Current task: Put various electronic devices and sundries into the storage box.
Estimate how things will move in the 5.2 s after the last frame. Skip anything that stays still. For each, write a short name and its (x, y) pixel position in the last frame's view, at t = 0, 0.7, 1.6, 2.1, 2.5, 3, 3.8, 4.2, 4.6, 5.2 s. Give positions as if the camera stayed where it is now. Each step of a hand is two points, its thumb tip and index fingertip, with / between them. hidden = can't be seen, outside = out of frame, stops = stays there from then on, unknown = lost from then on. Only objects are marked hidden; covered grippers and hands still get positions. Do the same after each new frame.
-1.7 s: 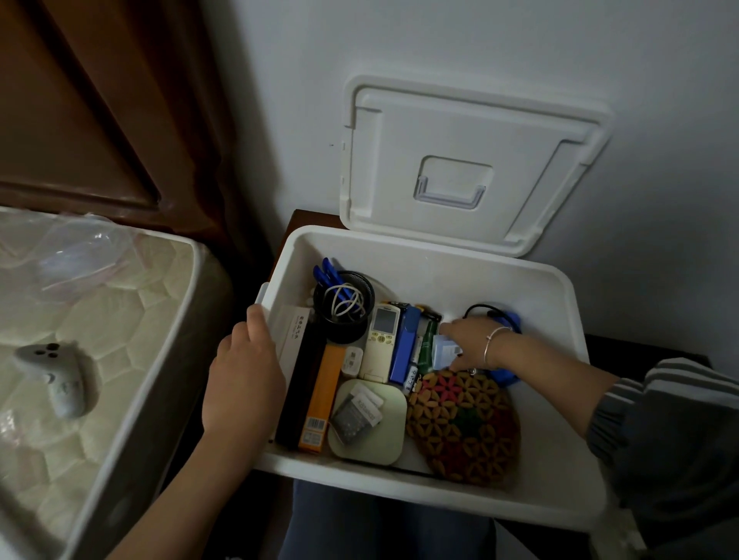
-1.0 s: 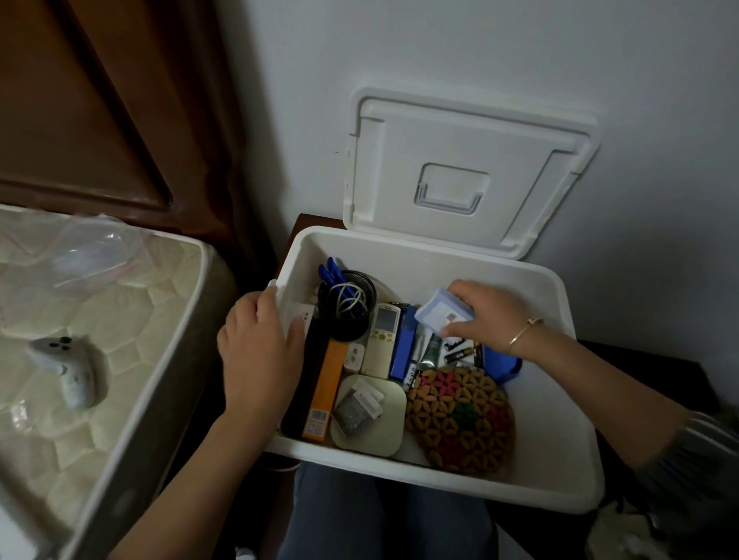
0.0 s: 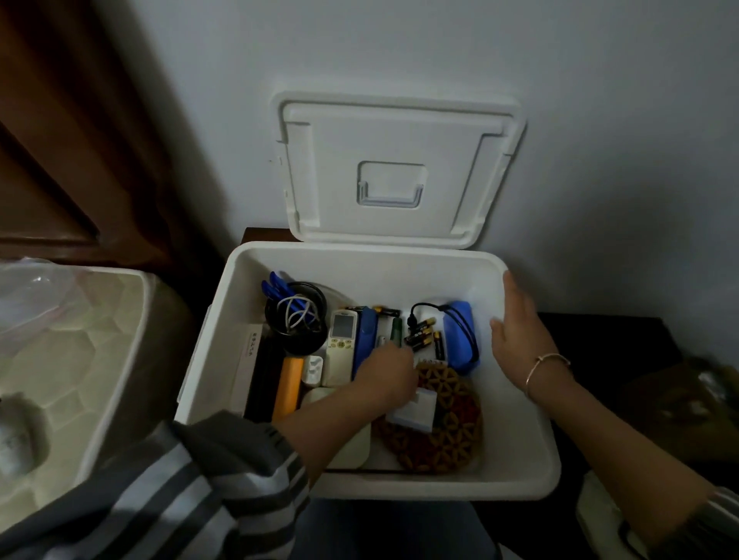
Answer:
left hand: (415, 364)/(407, 360) (420, 342)/(421, 316) (442, 339)/(428, 328) (423, 332)/(436, 313) (407, 348)/(416, 334) (416, 341)/(418, 336) (426, 348)/(430, 349) (424, 350)/(420, 352) (424, 338)/(422, 338) (411, 335)/(402, 339)

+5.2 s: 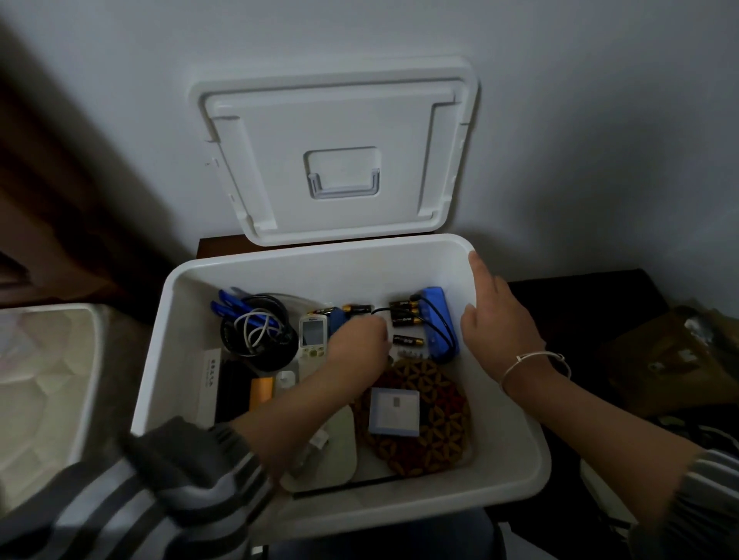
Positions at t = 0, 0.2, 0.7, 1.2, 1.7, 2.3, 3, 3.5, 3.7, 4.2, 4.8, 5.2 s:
left hand: (386, 333)/(377, 338) (348, 309)/(349, 309) (351, 354)/(353, 344) (356, 313)/(357, 312) (371, 346)/(376, 340) (348, 352)/(355, 350) (345, 372)/(355, 344) (351, 388)/(360, 352) (351, 379)/(367, 353) (350, 378)/(366, 359) (348, 387)/(361, 373) (340, 390)/(363, 375)

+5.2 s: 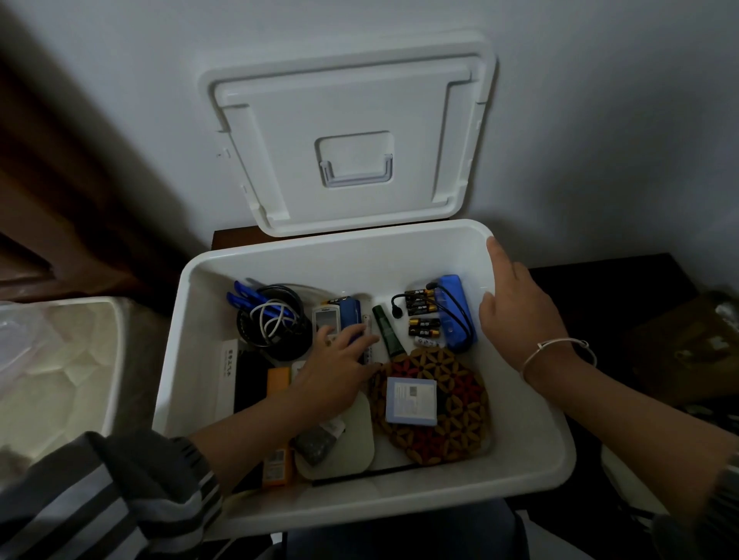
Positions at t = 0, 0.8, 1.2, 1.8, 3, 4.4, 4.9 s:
left hand: (357, 380)/(379, 365) (370, 353)/(375, 338) (370, 353)/(396, 332) (378, 350)/(394, 327) (424, 330)/(431, 318) (439, 327)/(433, 318) (384, 342)/(389, 332)

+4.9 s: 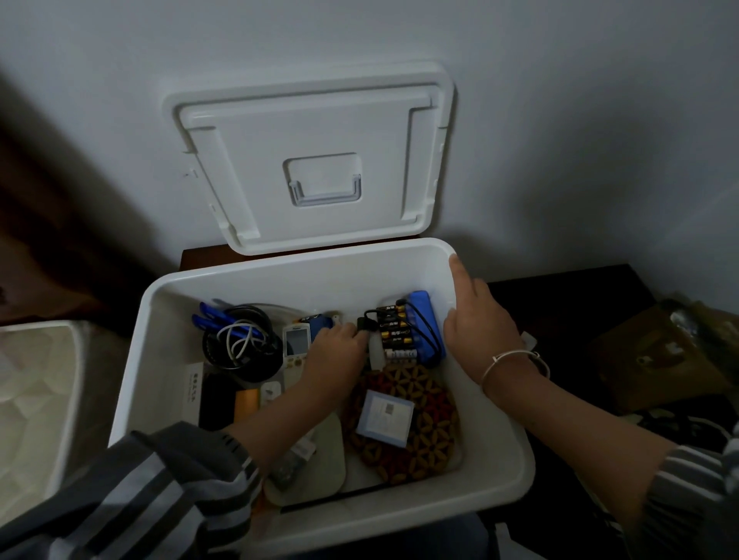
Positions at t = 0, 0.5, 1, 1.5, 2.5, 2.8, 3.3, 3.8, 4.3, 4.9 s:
left hand: (356, 359)/(361, 348) (350, 357)/(353, 344) (341, 333)/(340, 323) (347, 348)/(354, 332) (335, 314)/(333, 316) (330, 318)/(321, 322) (329, 321)/(314, 321) (323, 331)/(316, 324) (321, 326)/(313, 315) (342, 333)/(339, 328)

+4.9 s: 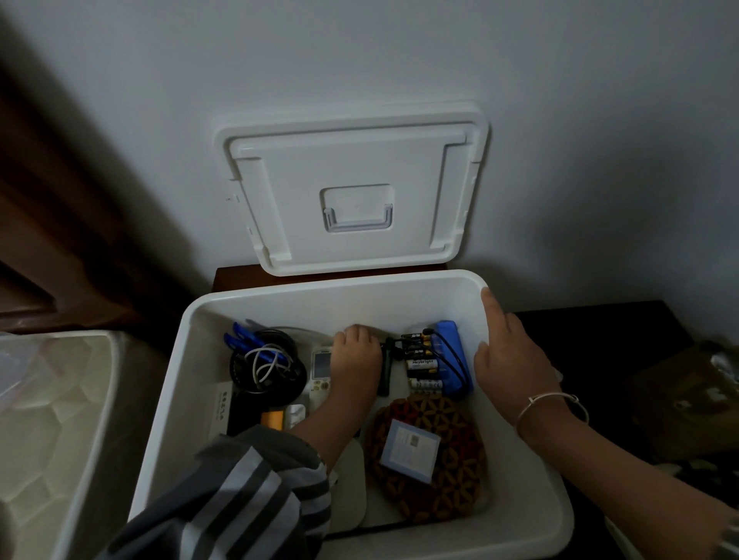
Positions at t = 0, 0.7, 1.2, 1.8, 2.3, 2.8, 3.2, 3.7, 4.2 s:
dark green tube: (386, 367) (386, 367) (386, 367) (394, 363) (400, 360) (393, 352) (387, 346) (309, 409) (150, 539)
left hand: (367, 359)/(364, 353) (370, 375)/(373, 368) (365, 350)/(368, 335) (414, 370)/(420, 357) (394, 371)/(392, 376) (379, 377)/(380, 366) (368, 399)/(376, 385) (317, 376)/(321, 378) (240, 443)/(239, 422)
right hand: (483, 336)/(490, 282) (481, 335)/(490, 281) (482, 336)/(490, 282) (480, 336)/(488, 282) (482, 335)/(490, 283) (482, 337)/(489, 283) (483, 336)/(488, 282) (475, 339)/(473, 306) (396, 477)/(391, 415)

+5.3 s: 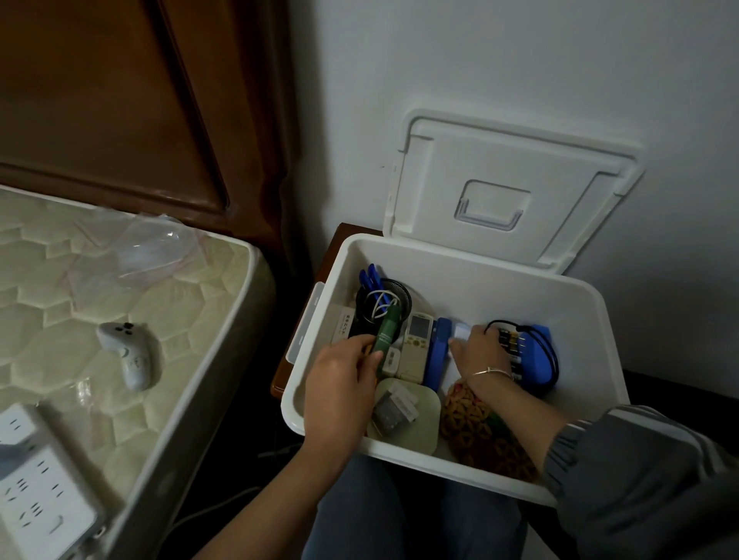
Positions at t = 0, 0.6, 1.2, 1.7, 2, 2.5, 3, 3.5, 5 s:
dark green tube: (388, 327) (389, 330) (431, 352) (481, 361) (480, 362) (479, 363) (480, 360) (480, 361) (467, 368)
left hand: (379, 350)/(377, 333) (379, 350)/(377, 333) (417, 361)/(419, 347) (468, 347)/(467, 350) (454, 349)/(457, 352) (452, 356)/(452, 356) (453, 359)/(452, 357) (454, 356)/(452, 356) (441, 354)/(423, 333)
right hand: (453, 338)/(473, 333) (454, 371)/(461, 334) (618, 358)/(652, 335) (593, 341)/(600, 340) (594, 342)/(600, 341) (592, 341)/(599, 337) (593, 342)/(601, 336) stops

